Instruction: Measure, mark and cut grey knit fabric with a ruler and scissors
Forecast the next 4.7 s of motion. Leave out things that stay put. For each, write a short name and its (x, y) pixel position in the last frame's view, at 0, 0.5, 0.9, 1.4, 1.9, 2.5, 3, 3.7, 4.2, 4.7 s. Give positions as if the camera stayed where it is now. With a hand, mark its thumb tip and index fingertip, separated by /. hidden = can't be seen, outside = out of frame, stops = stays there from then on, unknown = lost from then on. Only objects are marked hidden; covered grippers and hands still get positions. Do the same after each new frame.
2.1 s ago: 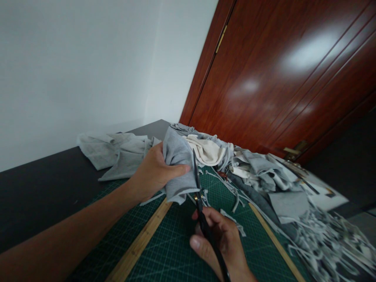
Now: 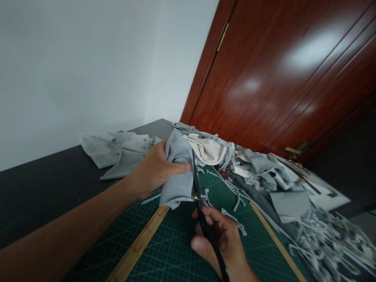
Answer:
light grey fabric piece: (177, 172) (177, 173) (175, 173) (172, 173) (173, 175) (172, 174) (171, 171) (170, 182) (171, 181) (168, 184)
right hand: (190, 244)/(191, 222) (189, 242)/(191, 224) (188, 242)/(191, 224) (185, 253)/(190, 225) (187, 244)/(190, 225) (184, 251)/(189, 226) (184, 247)/(192, 225) (185, 255)/(192, 225) (183, 249)/(192, 226) (184, 257)/(192, 227)

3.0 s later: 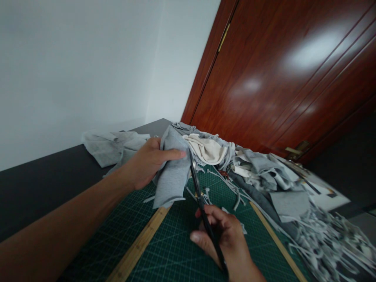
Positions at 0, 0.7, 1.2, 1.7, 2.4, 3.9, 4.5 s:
light grey fabric piece: (173, 169) (172, 180) (173, 178) (170, 182) (171, 186) (169, 190) (170, 190)
left hand: (193, 157)/(187, 154) (188, 167)/(186, 162) (187, 160)/(186, 160) (184, 160)/(180, 160) (185, 168)/(183, 162) (184, 175)/(185, 168) (186, 170)/(185, 167)
right hand: (185, 243)/(193, 222) (186, 250)/(192, 223) (184, 246)/(193, 224) (186, 253)/(193, 224) (186, 244)/(195, 224) (185, 251)/(194, 229) (187, 242)/(196, 226)

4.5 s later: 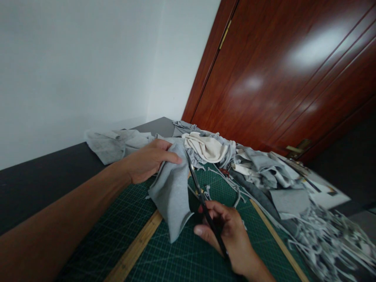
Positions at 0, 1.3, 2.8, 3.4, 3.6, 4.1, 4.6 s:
left hand: (187, 166)/(186, 163) (188, 169)/(186, 169) (189, 163)/(185, 164) (191, 171)/(186, 171) (190, 168)/(186, 169) unknown

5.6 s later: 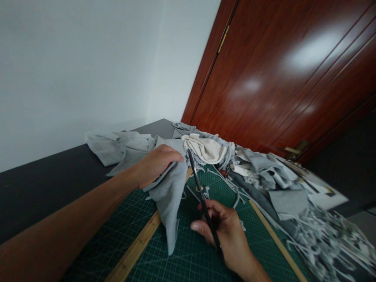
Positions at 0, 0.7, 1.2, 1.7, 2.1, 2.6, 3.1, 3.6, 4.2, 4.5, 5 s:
black scissors: (201, 193) (231, 209) (235, 206) (237, 197) (245, 198) (252, 210) stops
light grey fabric piece: (169, 186) (164, 145) (158, 141) (158, 141) (158, 141) (158, 141) (158, 141) (158, 141) (158, 141) (158, 141) hidden
grey trapezoid fabric piece: (261, 161) (261, 161) (261, 161) (261, 161) (261, 161) (260, 157) (307, 151) (299, 200) (297, 205) (278, 192) (186, 157)
left hand: (185, 162)/(175, 168) (164, 108)/(164, 112) (219, 185)/(218, 169) (222, 204)/(224, 191) (226, 191)/(226, 179) (228, 191)/(225, 178) (282, 197)/(269, 158) (297, 175)/(277, 161) (292, 188)/(277, 168) (269, 177)/(262, 156) unknown
right hand: (187, 228)/(196, 216) (246, 250)/(242, 221) (249, 246)/(249, 221) (264, 228)/(252, 213) (261, 212)/(261, 206) (275, 158)/(278, 155) (306, 121)/(310, 126) (360, 163)/outside outside outside (316, 174)/(312, 169)

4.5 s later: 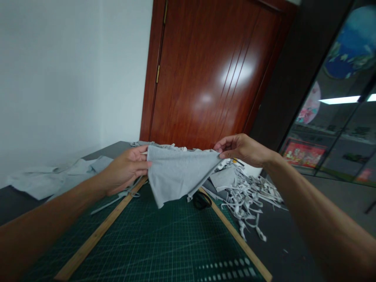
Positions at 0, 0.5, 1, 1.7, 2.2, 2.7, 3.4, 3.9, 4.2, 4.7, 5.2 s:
grey trapezoid fabric piece: (178, 172) (125, 170) (88, 169) (88, 169) (88, 169) (88, 169) (88, 169) hidden hidden hidden hidden
wide grey fabric piece: hidden (207, 155) (203, 156) (201, 141) (180, 159) (169, 193) (175, 189) (180, 180) (175, 173) (175, 167) (170, 212)
right hand: (218, 158)/(215, 151) (220, 155)/(220, 153) (205, 164)/(206, 161) (198, 129)/(197, 135) (182, 160)/(189, 161) (195, 178)/(200, 179) (177, 180)/(183, 192) (208, 154)/(212, 161) (216, 149)/(222, 156) (226, 146)/(229, 156) (199, 160)/(205, 167)

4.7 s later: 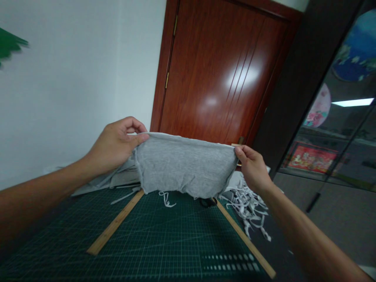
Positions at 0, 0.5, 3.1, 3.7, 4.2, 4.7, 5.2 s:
wide grey fabric piece: (184, 164) (181, 203) (146, 159) (146, 159) hidden hidden hidden
small grey fabric piece: hidden hidden (215, 162) (167, 156) (138, 152) (134, 156) (134, 156)
dark grey rolled fabric: (208, 177) (208, 177) (208, 177) (208, 177) (213, 177) (207, 155) (196, 175)
left hand: (150, 136)/(146, 136) (167, 158)/(158, 157) (213, 166)/(204, 149) unknown
right hand: (231, 146)/(234, 156) (206, 158)/(211, 165) (208, 143)/(209, 148) (223, 175)/(224, 172) (215, 182)/(215, 178) (208, 159)/(207, 159) (186, 180)/(194, 169)

